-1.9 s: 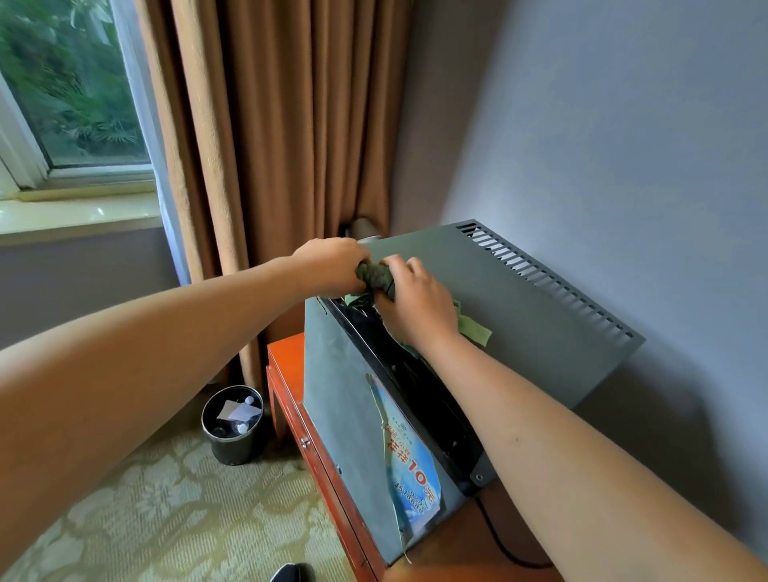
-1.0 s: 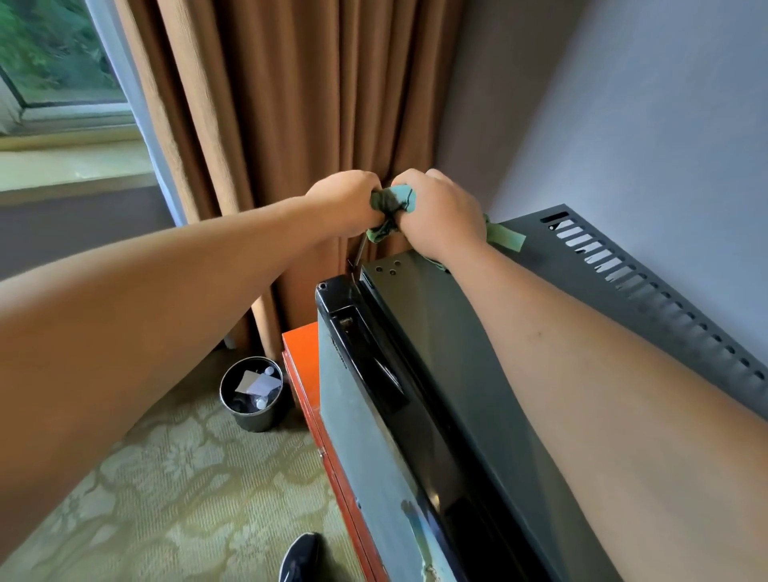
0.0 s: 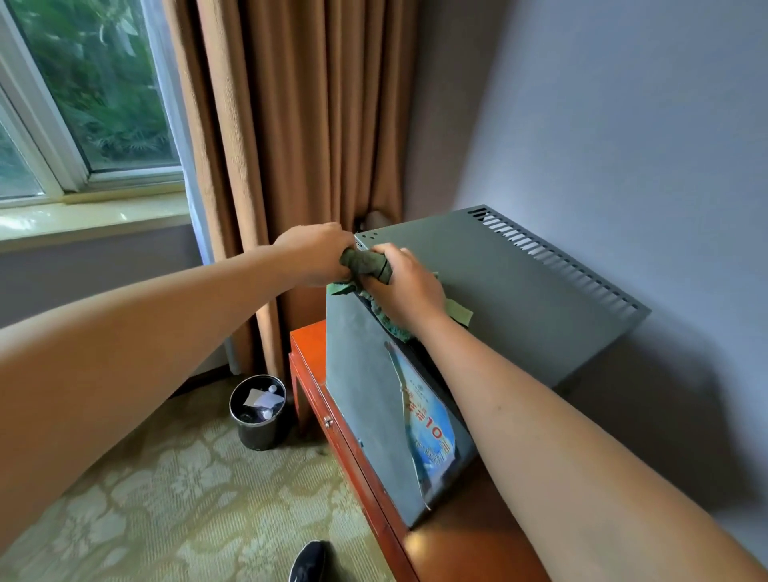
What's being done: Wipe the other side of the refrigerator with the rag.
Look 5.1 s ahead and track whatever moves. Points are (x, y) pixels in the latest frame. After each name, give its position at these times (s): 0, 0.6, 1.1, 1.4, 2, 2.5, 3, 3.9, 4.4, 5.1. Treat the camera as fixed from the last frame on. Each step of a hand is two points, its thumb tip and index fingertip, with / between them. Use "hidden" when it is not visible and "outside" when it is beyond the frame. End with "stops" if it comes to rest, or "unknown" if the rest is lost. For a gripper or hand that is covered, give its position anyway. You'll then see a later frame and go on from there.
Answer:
green rag: (368, 266) (350, 327) (338, 315) (308, 323) (325, 363) (294, 320) (309, 361) (317, 402) (348, 403) (381, 373)
left hand: (349, 270)/(344, 262) (337, 339)/(331, 321) (328, 324)/(323, 304) (305, 332)/(291, 316) (333, 380)/(323, 361) (306, 333)/(289, 321) (316, 374)/(305, 362) (336, 416)/(300, 364) (330, 414)/(337, 397) (372, 350)/(365, 343)
right hand: (364, 269)/(371, 254) (349, 339)/(352, 311) (338, 321)/(337, 295) (317, 330)/(304, 304) (337, 370)/(322, 351) (304, 324)/(291, 310) (315, 369)/(308, 353) (337, 402)/(306, 381) (385, 306)/(376, 287) (380, 292)/(375, 296)

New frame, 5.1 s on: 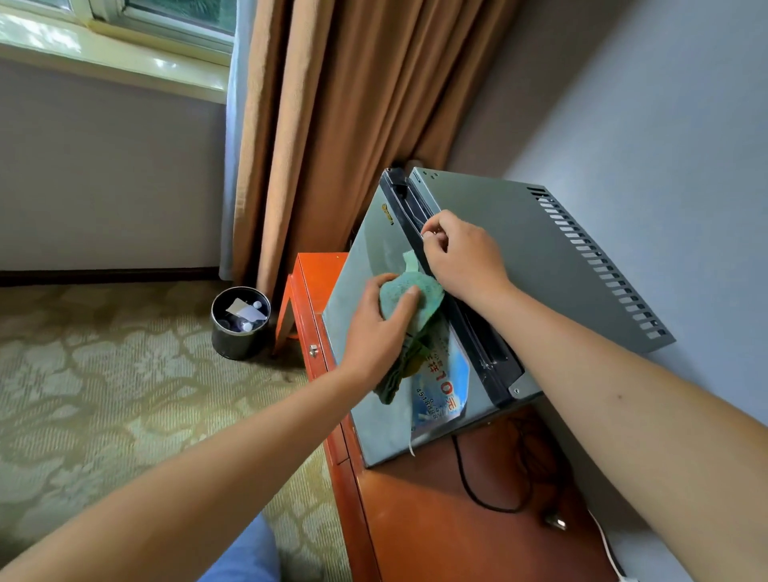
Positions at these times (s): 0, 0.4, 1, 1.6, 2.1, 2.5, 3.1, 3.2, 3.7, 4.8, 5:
green rag: (413, 314) (385, 257) (384, 286) (383, 273) (390, 233) (381, 211) (366, 228) (356, 280) (364, 228) (360, 238) (347, 315)
left hand: (413, 288)/(404, 279) (378, 232)/(373, 240) (383, 263)/(376, 274) (375, 246)/(371, 257) (378, 214)/(373, 222) (381, 208)/(372, 210) (358, 224)/(353, 224) (351, 275)/(348, 274) (353, 224)/(351, 225) (351, 225)/(348, 231) (336, 299)/(334, 302)
right hand: (434, 234)/(426, 236) (441, 211)/(437, 220) (437, 215)/(433, 222) (434, 218)/(430, 224) (427, 207)/(424, 213) (402, 174)/(397, 180) (397, 178)/(391, 183) (395, 180)/(390, 186) (391, 184)/(387, 188) stops

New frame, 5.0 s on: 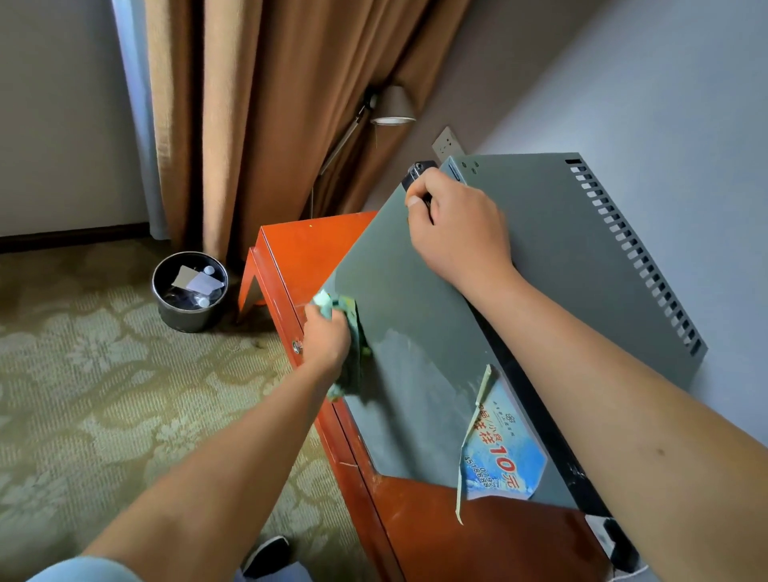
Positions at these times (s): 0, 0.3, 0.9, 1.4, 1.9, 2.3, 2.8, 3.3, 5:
green rag: (348, 330) (403, 312) (444, 351) (441, 410) (437, 463) (446, 375) (446, 448) (496, 504) (415, 452)
left hand: (332, 313)/(328, 313) (386, 290)/(382, 296) (434, 327)/(425, 330) (449, 410)/(439, 409) (448, 462)/(438, 455) (446, 379)/(437, 372) (470, 464)/(450, 450) (481, 492)/(466, 488) unknown
right hand: (423, 199)/(417, 203) (425, 201)/(417, 205) (490, 293)/(473, 283) (501, 312)/(485, 304) (503, 314)/(484, 307) (503, 314)/(484, 305) (508, 318)/(484, 303) (507, 318)/(483, 300) (398, 509)/(358, 454)

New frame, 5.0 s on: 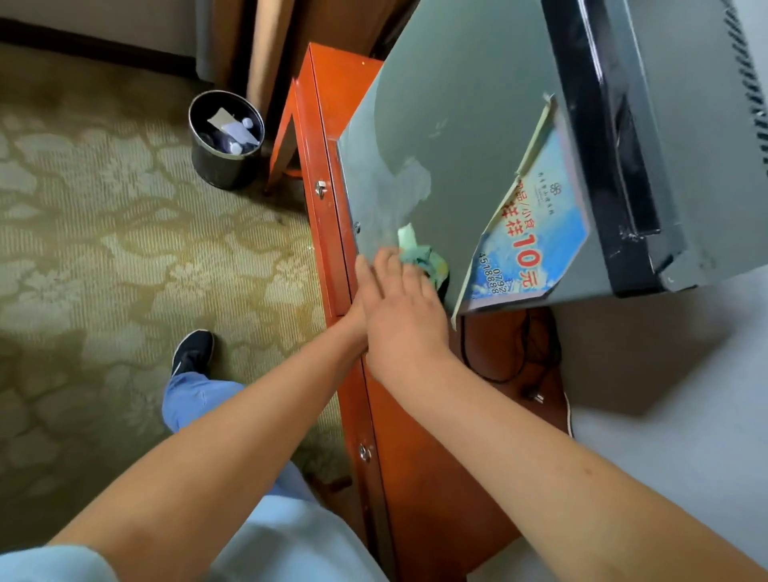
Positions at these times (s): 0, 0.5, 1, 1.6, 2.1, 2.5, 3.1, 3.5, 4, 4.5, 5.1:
green rag: (421, 264) (402, 294) (393, 301) (381, 275) (375, 239) (396, 250) (405, 215) (376, 224) (396, 129) (390, 117) (361, 202)
right hand: (388, 318)/(360, 247) (383, 329)/(372, 275) (373, 360)/(368, 298) (363, 333)/(356, 276) (367, 282)/(353, 239) (378, 299)/(362, 249) (384, 268)/(370, 212) (360, 255)/(352, 210) (382, 185)/(370, 124) (374, 168)/(365, 120) (351, 245)/(342, 208)

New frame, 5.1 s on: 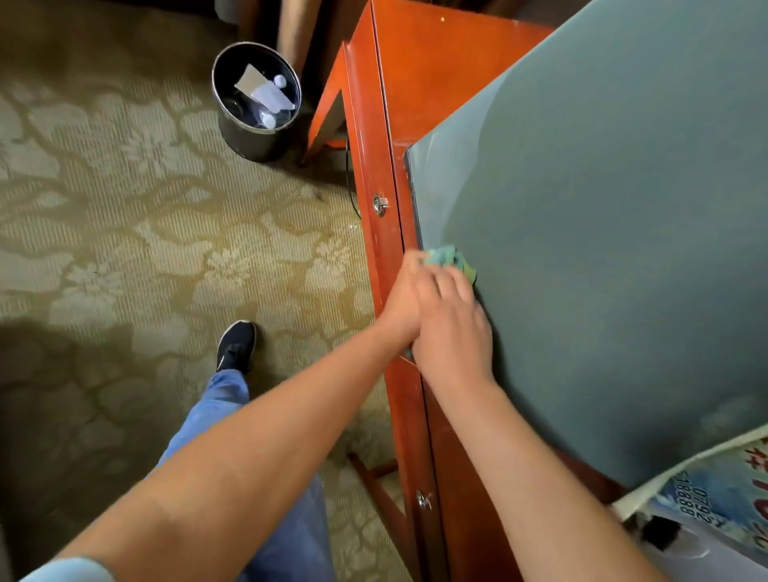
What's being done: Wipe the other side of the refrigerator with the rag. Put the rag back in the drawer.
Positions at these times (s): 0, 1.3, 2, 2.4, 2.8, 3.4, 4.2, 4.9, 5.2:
green rag: (448, 260) (420, 187) (457, 141) outside (427, 140) outside (511, 481) outside (355, 552)
left hand: (443, 276)/(440, 273) (419, 199)/(404, 193) (455, 158)/(438, 146) outside (414, 149)/(414, 145) outside (587, 487)/(595, 430) outside (409, 572)/(410, 542)
right hand: (433, 320)/(421, 266) (398, 239)/(395, 177) (435, 193)/(432, 136) (521, 88)/outside (404, 172)/(404, 134) outside outside/(661, 531) outside outside

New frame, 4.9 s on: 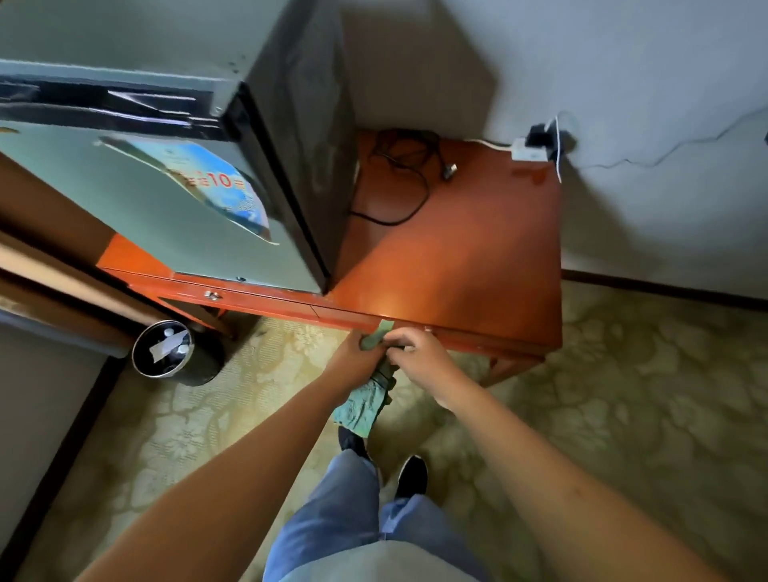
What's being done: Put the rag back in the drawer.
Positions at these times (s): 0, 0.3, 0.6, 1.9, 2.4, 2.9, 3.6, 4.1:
green rag: (367, 390) (378, 392) (391, 388) (387, 416) (430, 373) (429, 348) hidden hidden
red wooden drawer with metal ring pull: (432, 334) (432, 334) (432, 334) (423, 368) (419, 403) (419, 403) (426, 346) (428, 334)
left hand: (388, 340)/(384, 338) (398, 361)/(389, 353) (409, 366)/(407, 342) (412, 400)/(407, 389) (446, 369)/(454, 341) (408, 428)/(397, 423) (414, 376)/(416, 356) (413, 360)/(416, 339)
right hand: (389, 349)/(380, 338) (417, 363)/(414, 357) (437, 363)/(432, 357) (425, 397)/(426, 404) (462, 391)/(455, 395) (442, 431)/(439, 440) (447, 380)/(457, 354) (448, 364)/(458, 340)

